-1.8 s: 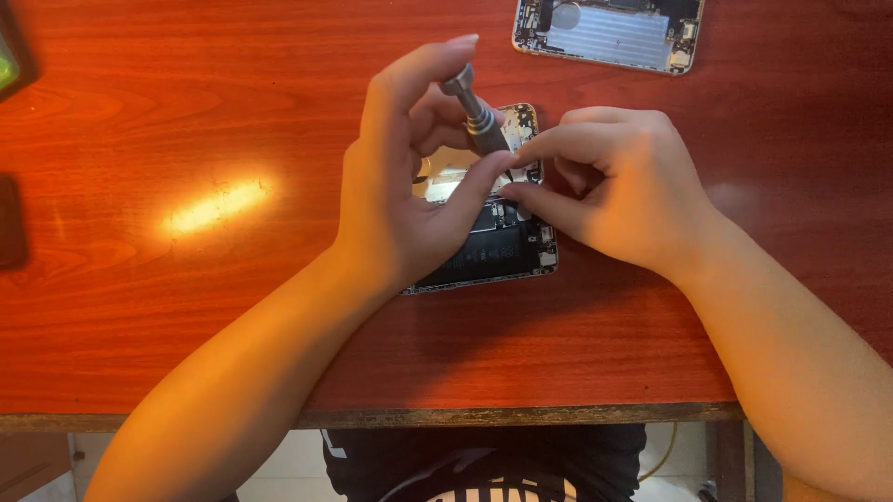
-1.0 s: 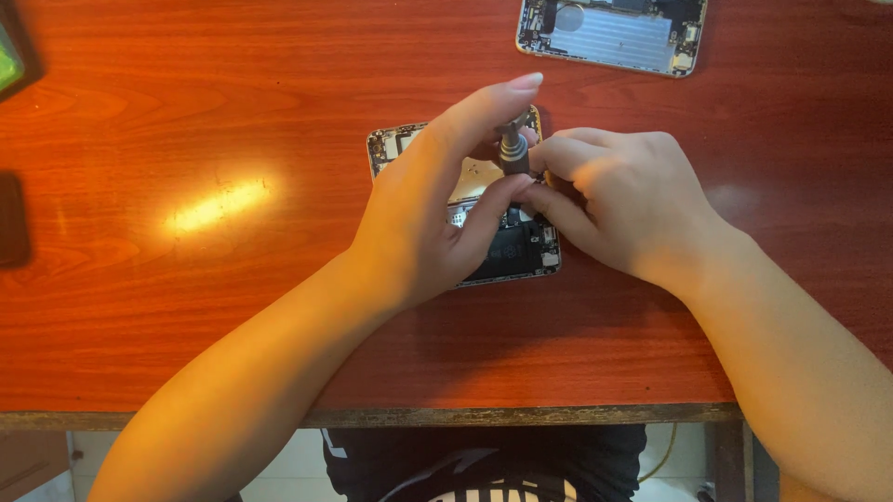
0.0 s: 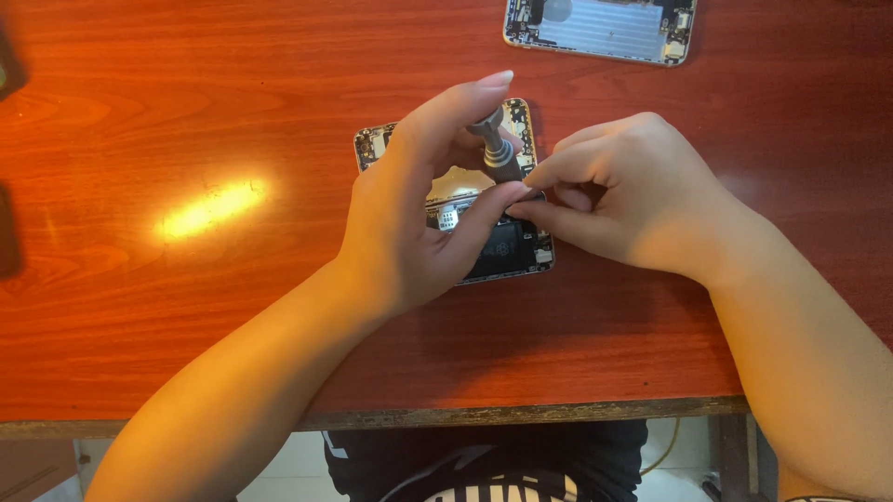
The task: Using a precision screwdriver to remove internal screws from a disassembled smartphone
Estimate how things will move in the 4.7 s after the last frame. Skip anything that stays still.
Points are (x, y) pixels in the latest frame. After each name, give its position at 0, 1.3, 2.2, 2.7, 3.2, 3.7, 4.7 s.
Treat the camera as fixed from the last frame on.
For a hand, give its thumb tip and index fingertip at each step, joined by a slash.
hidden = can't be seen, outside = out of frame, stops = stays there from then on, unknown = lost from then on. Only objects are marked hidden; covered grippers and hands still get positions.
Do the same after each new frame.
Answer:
silver precision screwdriver: (498, 152) (482, 146) (496, 182) hidden hidden hidden (483, 132)
left hand: (513, 181)/(495, 96) (497, 182)/(489, 88) (532, 194)/(525, 149) (514, 172)/(522, 195) (517, 173)/(515, 195) (503, 174)/(504, 191) (481, 156)/(497, 71)
right hand: (516, 209)/(538, 217) (552, 211)/(603, 210) stops

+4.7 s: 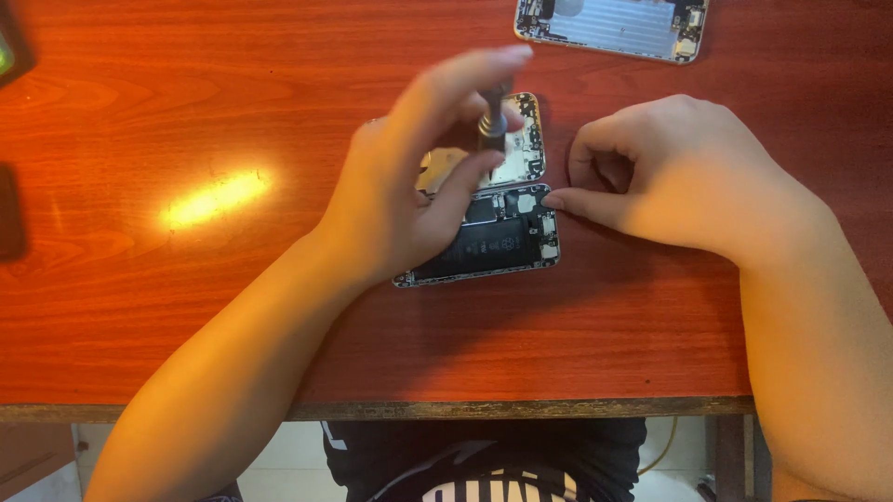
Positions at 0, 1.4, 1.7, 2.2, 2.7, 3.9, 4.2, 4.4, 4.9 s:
silver precision screwdriver: (493, 125) (492, 135) (490, 140) (488, 140) (497, 157) (556, 235) hidden hidden hidden
left hand: (489, 150)/(509, 63) (512, 161)/(486, 66) (506, 163)/(475, 85) (505, 164)/(473, 85) (518, 185)/(484, 103) (563, 254)/(590, 204) (590, 269)/(610, 241) (609, 258)/(618, 297) (602, 268)/(616, 302)
right hand: (558, 204)/(610, 203) (515, 194)/(523, 190) (510, 187)/(526, 185) (510, 188)/(527, 185) (555, 161)/(555, 139) (585, 208)/(601, 216) (597, 209)/(605, 218) (583, 211)/(599, 214) (593, 210)/(600, 214)

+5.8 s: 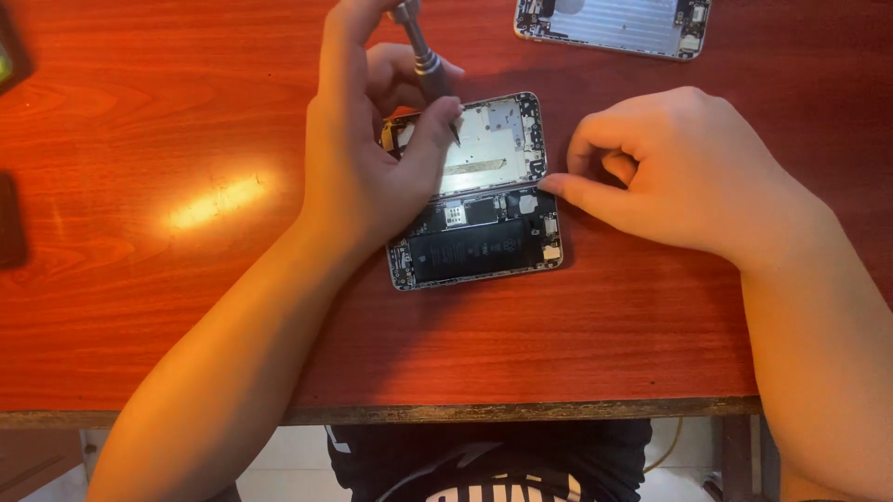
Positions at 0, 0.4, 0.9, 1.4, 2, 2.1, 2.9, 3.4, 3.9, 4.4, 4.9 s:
silver precision screwdriver: (430, 70) (452, 90) (473, 102) (472, 96) (481, 107) (477, 104) (474, 106) (480, 112) (475, 112) (479, 116) (480, 119)
left hand: (448, 103)/outside (465, 125)/(450, 26) (492, 137)/(462, 29) (491, 130)/(461, 24) (502, 135)/(467, 34) (499, 133)/(461, 34) (499, 134)/(454, 36) (504, 141)/(460, 38) (500, 143)/(453, 40) (506, 147)/(461, 46) (509, 150)/(466, 52)
right hand: (554, 184)/(590, 191) (558, 177)/(600, 185) (498, 187)/(503, 162) (493, 173)/(502, 157) (506, 166)/(516, 165) (504, 168)/(509, 162) (505, 185)/(511, 160) (512, 169)/(521, 164) (512, 168)/(517, 164) (514, 171)/(525, 170) (512, 173)/(519, 164)

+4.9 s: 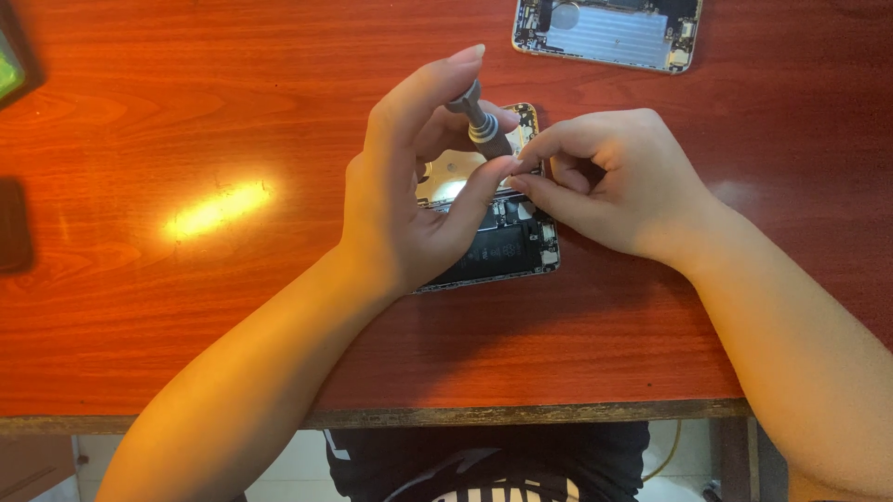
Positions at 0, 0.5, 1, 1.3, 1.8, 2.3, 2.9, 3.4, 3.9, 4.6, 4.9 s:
silver precision screwdriver: (483, 128) (485, 130) (508, 150) (509, 149) (493, 140) (537, 198) (558, 240) (560, 240) (528, 201) (477, 138) (452, 107)
left hand: (510, 158)/(470, 66) (511, 160)/(466, 67) (515, 170)/(515, 105) (517, 169)/(520, 103) (513, 164)/(486, 80) (549, 223)/(551, 152) (569, 263)/(588, 208) (567, 262)/(594, 211) (605, 289)/(598, 300) (556, 263)/(641, 266) (471, 127)/(430, 48)
right hand: (512, 181)/(518, 172) (513, 183)/(520, 180) (517, 184)/(555, 191) (518, 185)/(556, 188) (562, 164)/(567, 176) (561, 195)/(614, 199) (573, 212)/(592, 215) (573, 213)/(590, 216) (576, 210)/(588, 213) (555, 214)/(591, 214) (551, 216)/(601, 210)

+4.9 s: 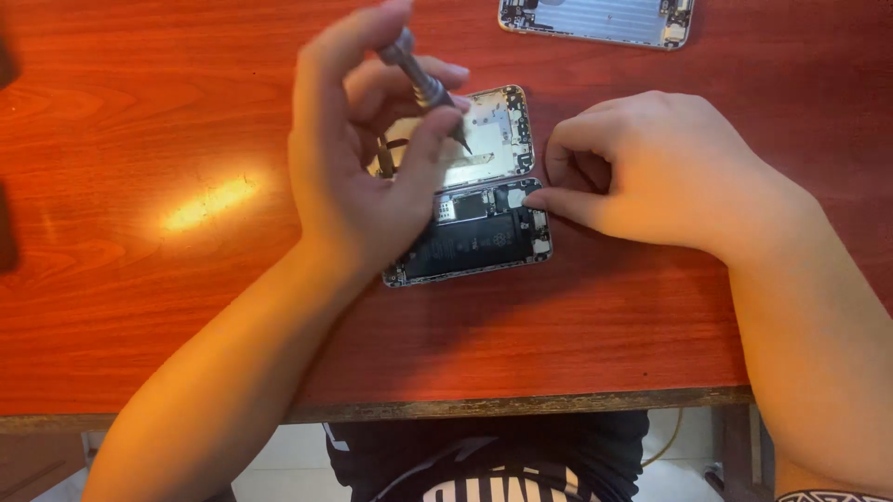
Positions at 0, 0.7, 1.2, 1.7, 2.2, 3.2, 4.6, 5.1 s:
silver precision screwdriver: (428, 89) (461, 100) (478, 120) (475, 122) (498, 152) (538, 209) (468, 101) (443, 85)
left hand: (452, 111)/(399, 25) (475, 113)/(447, 40) (493, 139)/(466, 63) (493, 142)/(460, 63) (521, 175)/(492, 96) (553, 211)/(565, 173) (481, 124)/(463, 34) (476, 111)/(397, 24)
right hand: (542, 202)/(592, 195) (528, 166)/(525, 148) (514, 170)/(520, 170) (509, 174)/(523, 169) (548, 181)/(590, 190) (554, 190)/(601, 201) (535, 182)/(551, 174) (498, 173)/(507, 163)

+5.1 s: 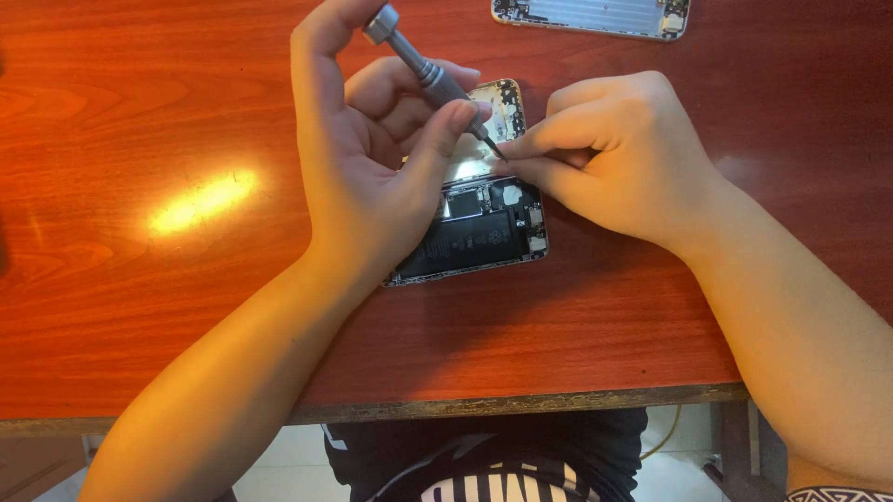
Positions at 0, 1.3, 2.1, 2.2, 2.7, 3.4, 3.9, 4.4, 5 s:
silver precision screwdriver: (435, 81) (430, 97) (439, 129) (441, 129) (443, 160) (440, 180) (452, 164) (342, 49) hidden
left hand: (470, 108)/(386, 18) (465, 124)/(374, 32) (464, 156)/(445, 65) (466, 158)/(448, 68) (484, 163)/(449, 148) (469, 205)/(468, 172) (448, 191)/(479, 134) (319, 24)/outside outside
right hand: (493, 170)/(503, 160) (496, 164)/(511, 162) (545, 193)/(603, 184) (544, 193)/(608, 188) (545, 191)/(613, 188) (544, 190)/(609, 190) (545, 192)/(610, 187) (548, 190)/(598, 188) (540, 192)/(587, 191)

